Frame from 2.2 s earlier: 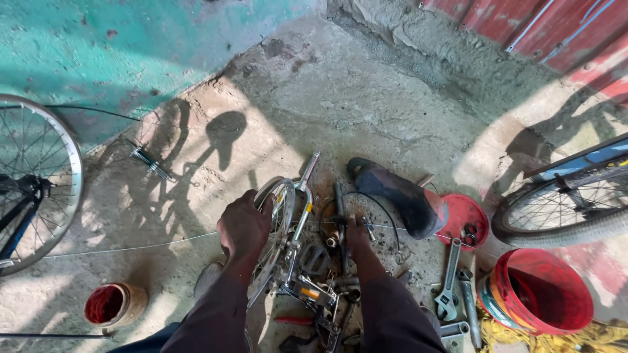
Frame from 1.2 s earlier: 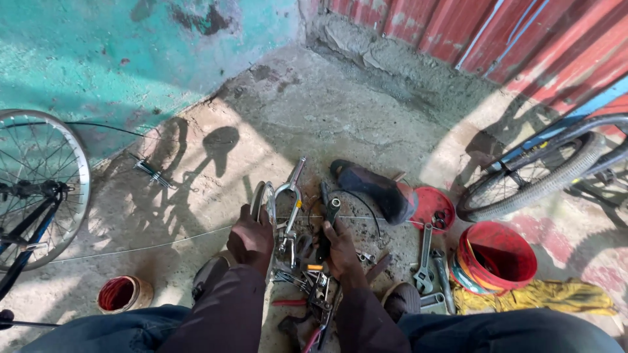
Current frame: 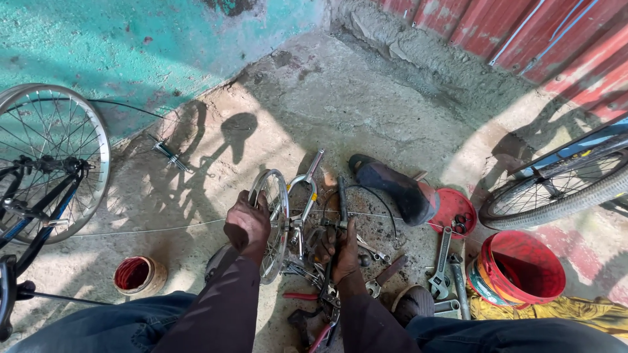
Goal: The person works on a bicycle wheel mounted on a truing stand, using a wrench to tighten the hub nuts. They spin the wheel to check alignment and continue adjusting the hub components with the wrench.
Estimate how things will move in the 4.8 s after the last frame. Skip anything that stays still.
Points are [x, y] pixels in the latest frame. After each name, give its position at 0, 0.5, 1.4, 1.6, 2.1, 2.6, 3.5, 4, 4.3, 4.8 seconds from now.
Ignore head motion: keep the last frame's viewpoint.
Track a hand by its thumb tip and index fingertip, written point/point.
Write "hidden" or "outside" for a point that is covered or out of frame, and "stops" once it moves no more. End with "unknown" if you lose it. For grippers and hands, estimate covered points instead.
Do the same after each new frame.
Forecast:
small silver spoked wheel with crank and pedal: [272, 226] [269, 226] [267, 226] [266, 227] [266, 224] [261, 242] [250, 237] [255, 239] [255, 242] [254, 249]
black ratchet wrench: [331, 255] [321, 249] [328, 246] [331, 252] [318, 260] [319, 253] [319, 224] [310, 261] [302, 269] [298, 261]
left hand: [263, 194]/[248, 203] [260, 194]/[248, 206] [254, 192]/[243, 201] [255, 188]/[241, 209] [261, 186]/[242, 196] [270, 192]/[261, 182] [299, 196]/[302, 209] [299, 197]/[294, 197] [281, 197]/[291, 209] [281, 198]/[290, 204]
right hand: [358, 223]/[334, 242] [336, 218]/[315, 231] [328, 230]/[326, 234] [332, 241]/[326, 250] [314, 271]/[322, 255] [318, 244]/[318, 236] [329, 217]/[312, 235] [310, 246]/[299, 253] [300, 251]/[298, 261] [298, 246]/[293, 263]

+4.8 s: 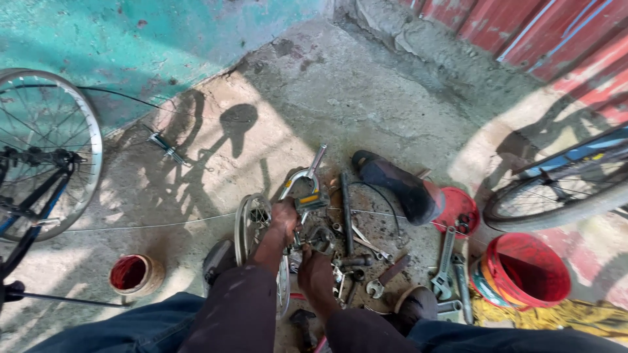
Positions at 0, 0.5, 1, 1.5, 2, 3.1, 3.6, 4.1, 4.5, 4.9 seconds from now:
small silver spoked wheel with crank and pedal: [260, 247] [263, 255] [254, 242] [255, 247] [253, 248] [258, 238] [251, 233] [251, 244] stops
black ratchet wrench: [306, 261] [312, 250] [306, 279] [305, 285] [297, 280] [314, 272] [308, 282] [305, 262] [296, 250] [284, 257]
left hand: [287, 195]/[296, 201] [295, 206]/[301, 209] [293, 200]/[300, 199] [289, 205]/[297, 203] [290, 205]/[297, 205] [297, 206]/[305, 209] [261, 215]/[264, 202] [249, 224]/[250, 218] [283, 253]/[278, 255] [269, 248]/[282, 248]
right hand: [307, 246]/[301, 263] [311, 242]/[302, 234] [311, 249]/[304, 266] [309, 253]/[301, 265] [309, 246]/[298, 261] [301, 266]/[307, 260] [303, 279]/[300, 277] [298, 261]/[299, 250] [285, 249]/[280, 240] [278, 253]/[285, 240]

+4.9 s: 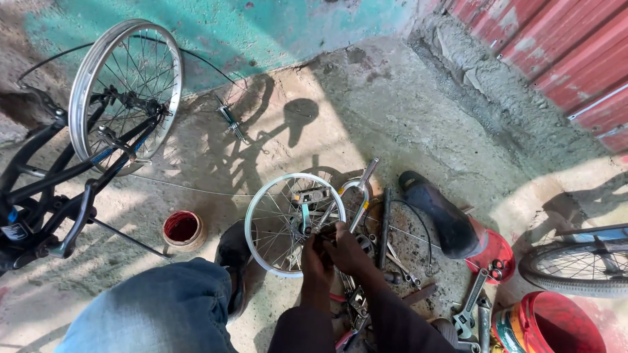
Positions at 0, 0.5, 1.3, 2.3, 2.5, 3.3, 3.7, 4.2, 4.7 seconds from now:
black ratchet wrench: [324, 245] [324, 242] [323, 240] [327, 240] [328, 239] [334, 242] [374, 248] [400, 257] [419, 265]
small steel socket: hidden hidden hidden hidden hidden hidden hidden [394, 238] [409, 247]
left hand: [310, 233]/[321, 237] [312, 232]/[323, 231] [311, 230]/[324, 227] [315, 227]/[330, 227] [315, 228]/[333, 227] [322, 230]/[335, 226] [361, 228]/[366, 219] [400, 234]/[393, 233] [409, 237]/[409, 254]
right hand: [324, 239]/[330, 229] [313, 233]/[330, 232] [318, 228]/[330, 222] [318, 228]/[330, 228] [319, 229]/[332, 229] [337, 230]/[343, 229] [389, 234]/[383, 233] [410, 253]/[403, 258] [424, 266]/[425, 260]

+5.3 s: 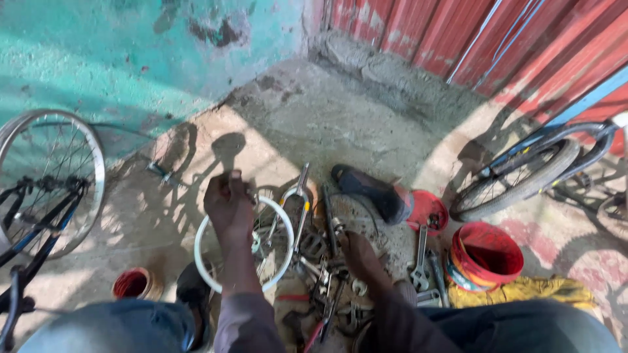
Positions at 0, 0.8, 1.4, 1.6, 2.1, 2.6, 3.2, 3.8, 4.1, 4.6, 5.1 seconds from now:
black ratchet wrench: [343, 243] [341, 239] [338, 248] [333, 246] [342, 247] [315, 241] [293, 251] [256, 255] [251, 251] [256, 255] [256, 249]
small steel socket: [249, 191] [253, 189] [254, 191] [249, 191] [255, 192] [287, 207] hidden hidden hidden hidden hidden
left hand: [233, 171]/[238, 171] [241, 182]/[248, 183] [247, 186]/[252, 190] [250, 190]/[255, 193] [252, 193]/[258, 196] [284, 210]/[293, 208] [286, 245]/[297, 242] [247, 247]/[257, 247] [236, 248]/[249, 253] [240, 248]/[254, 262] [241, 243]/[254, 242]
right hand: [346, 230]/[343, 235] [348, 232]/[345, 242] [344, 237]/[346, 255] [342, 237]/[337, 254] [344, 237]/[335, 247] [319, 239]/[317, 253] [294, 247]/[301, 248] [252, 249]/[263, 244] [247, 242]/[257, 246] [250, 239]/[258, 255] [246, 243]/[254, 234]

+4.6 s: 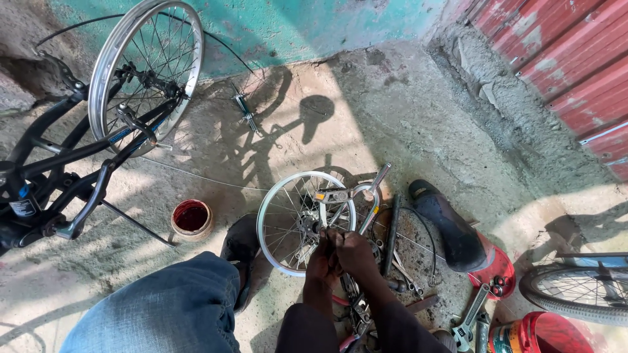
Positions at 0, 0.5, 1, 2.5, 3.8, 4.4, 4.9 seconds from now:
left hand: [317, 233]/[329, 254] [318, 228]/[332, 232] [318, 227]/[331, 229] [320, 232]/[334, 231] [321, 249]/[331, 246] [296, 259]/[305, 256] [319, 246]/[325, 244]
right hand: [339, 233]/[339, 250] [333, 235]/[340, 227] [329, 236]/[341, 226] [329, 236]/[343, 228] [321, 230]/[330, 228] [328, 229]/[332, 226] [324, 227]/[329, 224]

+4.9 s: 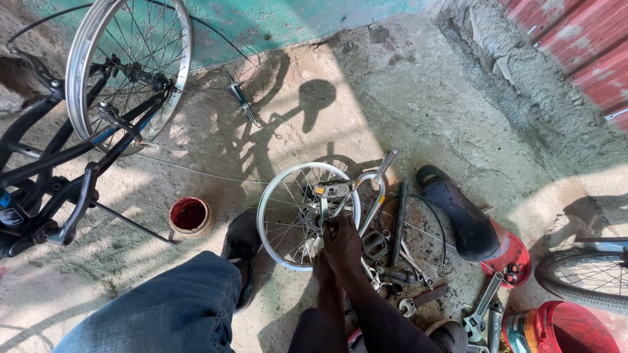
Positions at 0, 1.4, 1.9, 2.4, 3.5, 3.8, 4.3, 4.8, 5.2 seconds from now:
small silver spoked wheel with crank and pedal: [308, 217] [308, 217] [308, 217] [298, 220] [353, 239] [347, 229] [347, 229] [348, 224] [360, 234]
black ratchet wrench: hidden [376, 302] [370, 278] [417, 305] [526, 350] [463, 317] [438, 257] [388, 199] [420, 239]
left hand: [322, 245]/[328, 243] [336, 255]/[337, 264] [361, 268]/[367, 269] [311, 210]/[311, 211] [364, 225]/[363, 215] [370, 239]/[379, 238] [407, 220]/[421, 219] [347, 207]/[346, 201] [381, 234]/[377, 223]
right hand: [326, 228]/[331, 224] [381, 294]/[377, 289] [374, 279]/[369, 280] [439, 279]/[439, 269] [556, 323]/[549, 320] [470, 293]/[474, 284] [440, 230]/[446, 222] [402, 206]/[405, 204] [429, 225]/[433, 227]

